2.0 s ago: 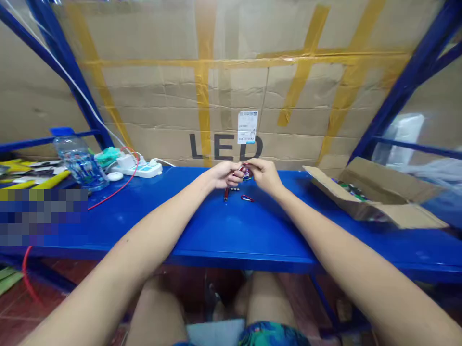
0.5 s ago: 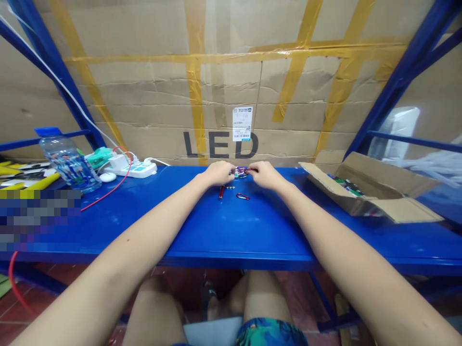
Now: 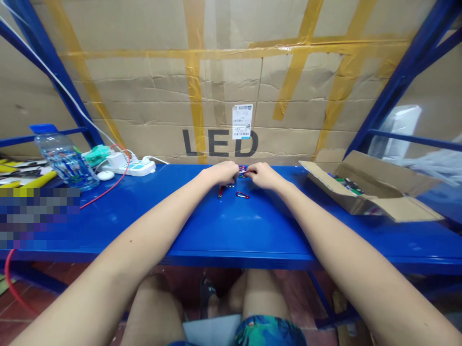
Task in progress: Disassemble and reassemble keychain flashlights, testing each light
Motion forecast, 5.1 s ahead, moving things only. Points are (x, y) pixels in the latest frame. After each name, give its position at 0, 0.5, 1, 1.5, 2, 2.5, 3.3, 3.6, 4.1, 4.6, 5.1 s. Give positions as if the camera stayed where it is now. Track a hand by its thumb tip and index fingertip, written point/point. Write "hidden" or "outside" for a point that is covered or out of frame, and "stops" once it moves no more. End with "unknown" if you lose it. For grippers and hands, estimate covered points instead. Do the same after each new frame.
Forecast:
red flashlight body: hidden hidden hidden hidden hidden hidden hidden hidden (205, 187) (213, 192) (216, 192)
red carabiner with end cap: (250, 171) (249, 172) (243, 169) (241, 169) (240, 169) (240, 169) (243, 168) (247, 165) (247, 168) stops
left hand: (231, 180)/(232, 185) (226, 179)/(229, 181) (222, 177)/(233, 181) (226, 176)/(233, 181) (224, 178)/(231, 184) (223, 179)/(231, 185) (225, 174)/(232, 176) (210, 177)/(210, 176) (212, 185)/(206, 186) (219, 187)/(216, 189) (221, 187)/(217, 189)
right hand: (248, 174)/(244, 178) (247, 172)/(249, 179) (241, 169)/(242, 174) (240, 169)/(241, 175) (239, 170)/(240, 177) (238, 171)/(238, 177) (240, 167)/(240, 173) (245, 164)/(244, 172) (245, 168)/(245, 177) stops

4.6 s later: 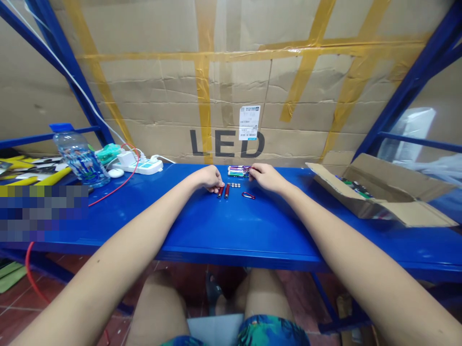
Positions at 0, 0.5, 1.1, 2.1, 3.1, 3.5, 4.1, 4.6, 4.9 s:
red carabiner with end cap: (252, 169) (251, 170) (251, 170) (244, 168) (243, 164) (256, 183) (255, 187) (254, 188) (250, 191)
left hand: (225, 187)/(222, 189) (227, 186)/(223, 189) (225, 182)/(224, 187) (242, 167)/(241, 166) (242, 170)/(244, 170) (225, 168)/(225, 168) (223, 180)/(222, 183) (225, 182)/(226, 183) (225, 181)/(226, 183)
right hand: (250, 170)/(252, 179) (250, 171)/(252, 179) (250, 171)/(251, 180) (243, 173)/(238, 171) (243, 168)/(235, 162) (254, 184)/(253, 186) (259, 181)/(257, 184) (254, 185)/(253, 188) (251, 188)/(249, 190)

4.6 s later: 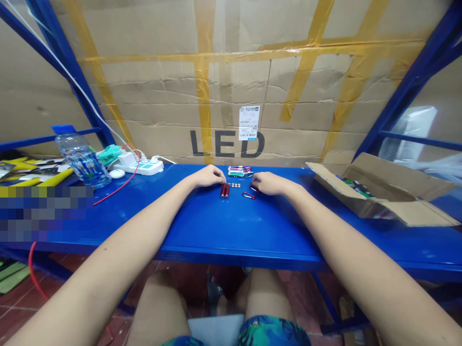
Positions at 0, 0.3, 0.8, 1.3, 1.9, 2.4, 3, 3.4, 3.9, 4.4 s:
green flashlight body: (236, 175) (236, 175) (236, 175) (236, 175) (240, 173) (240, 167) (244, 164) (244, 165) (235, 171) hidden
green carabiner with end cap: (247, 176) (247, 176) (247, 176) (247, 176) (248, 175) (248, 167) (252, 163) (254, 164) (253, 170) (253, 173)
left hand: (225, 182)/(226, 184) (225, 181)/(226, 183) (224, 178)/(225, 180) (232, 170)/(236, 171) (238, 176)/(239, 176) (244, 169)/(242, 169) (248, 166)/(248, 168) (245, 167)/(244, 172) (236, 177)/(235, 177) (236, 178)/(239, 180)
right hand: (254, 185)/(253, 188) (252, 188)/(249, 190) (251, 189)/(247, 191) (259, 176)/(254, 177) (253, 178)/(249, 179) (248, 172)/(246, 168) (247, 167)/(253, 168) (248, 167)/(251, 169) (250, 173)/(251, 175) (251, 176)/(251, 178)

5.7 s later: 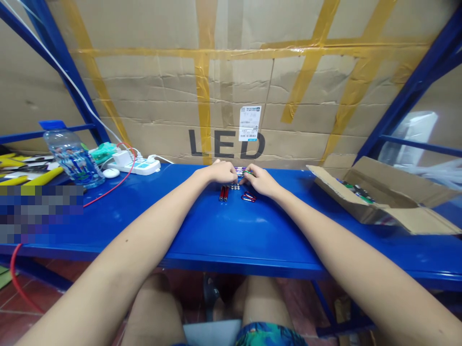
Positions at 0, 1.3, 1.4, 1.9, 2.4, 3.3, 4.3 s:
left hand: (234, 178)/(235, 184) (225, 169)/(230, 169) (218, 170)/(221, 169) (213, 185)/(212, 185) (219, 188)/(217, 190) (241, 178)/(245, 171) (240, 172)/(243, 170)
right hand: (245, 173)/(246, 176) (251, 171)/(252, 173) (252, 171)/(253, 174) (253, 174)/(254, 178) (251, 176)/(253, 180) (243, 171)/(251, 175) (243, 172)/(238, 170)

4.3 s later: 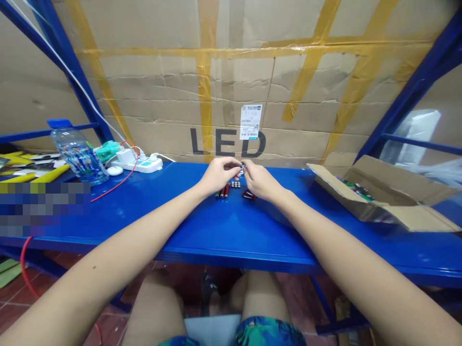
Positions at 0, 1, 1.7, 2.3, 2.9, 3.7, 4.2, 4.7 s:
green carabiner with end cap: (243, 167) (256, 184) (256, 186) (253, 190) stops
blue flashlight body: (235, 173) (235, 173) (235, 173) (235, 173) (235, 173) (243, 174) (248, 166) (243, 167)
blue carabiner with end cap: hidden (247, 174) (247, 174) (247, 174) (247, 174) (253, 174) (255, 166) (253, 166)
left hand: (241, 170)/(243, 168) (218, 179)/(218, 177) (221, 181)/(222, 182) (221, 180)/(223, 183) (218, 174)/(220, 177) (241, 175)/(241, 175) (251, 166)/(251, 167) (245, 166)/(242, 170)
right hand: (244, 170)/(238, 168) (251, 186)/(255, 186) (257, 186)/(254, 186) (255, 188)/(252, 188) (254, 186)/(251, 186) (257, 178)/(254, 180) (250, 169)/(254, 175) (254, 166)/(248, 172)

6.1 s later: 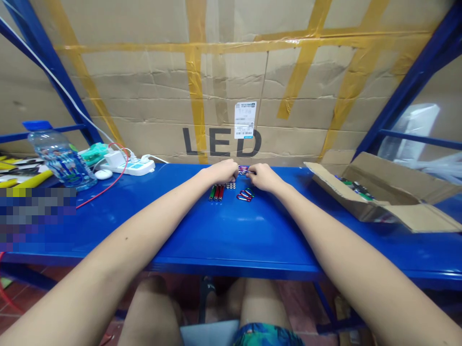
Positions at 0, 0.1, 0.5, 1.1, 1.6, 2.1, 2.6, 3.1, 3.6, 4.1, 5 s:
blue flashlight body: hidden hidden hidden hidden hidden hidden hidden (198, 185) (205, 193) (208, 192) (206, 196)
blue carabiner with end cap: (250, 172) (250, 173) (245, 169) (242, 170) (240, 170) (243, 168) (249, 167) (248, 169) (247, 171) (247, 170) (239, 171)
right hand: (248, 175)/(247, 181) (248, 175)/(248, 181) (245, 170)/(242, 176) (241, 173)/(238, 180) (240, 173)/(237, 179) (243, 170)/(240, 177) (248, 168)/(247, 175) (247, 170)/(246, 178) (246, 172)/(247, 180) (246, 173)/(248, 181) (235, 174)/(240, 181)

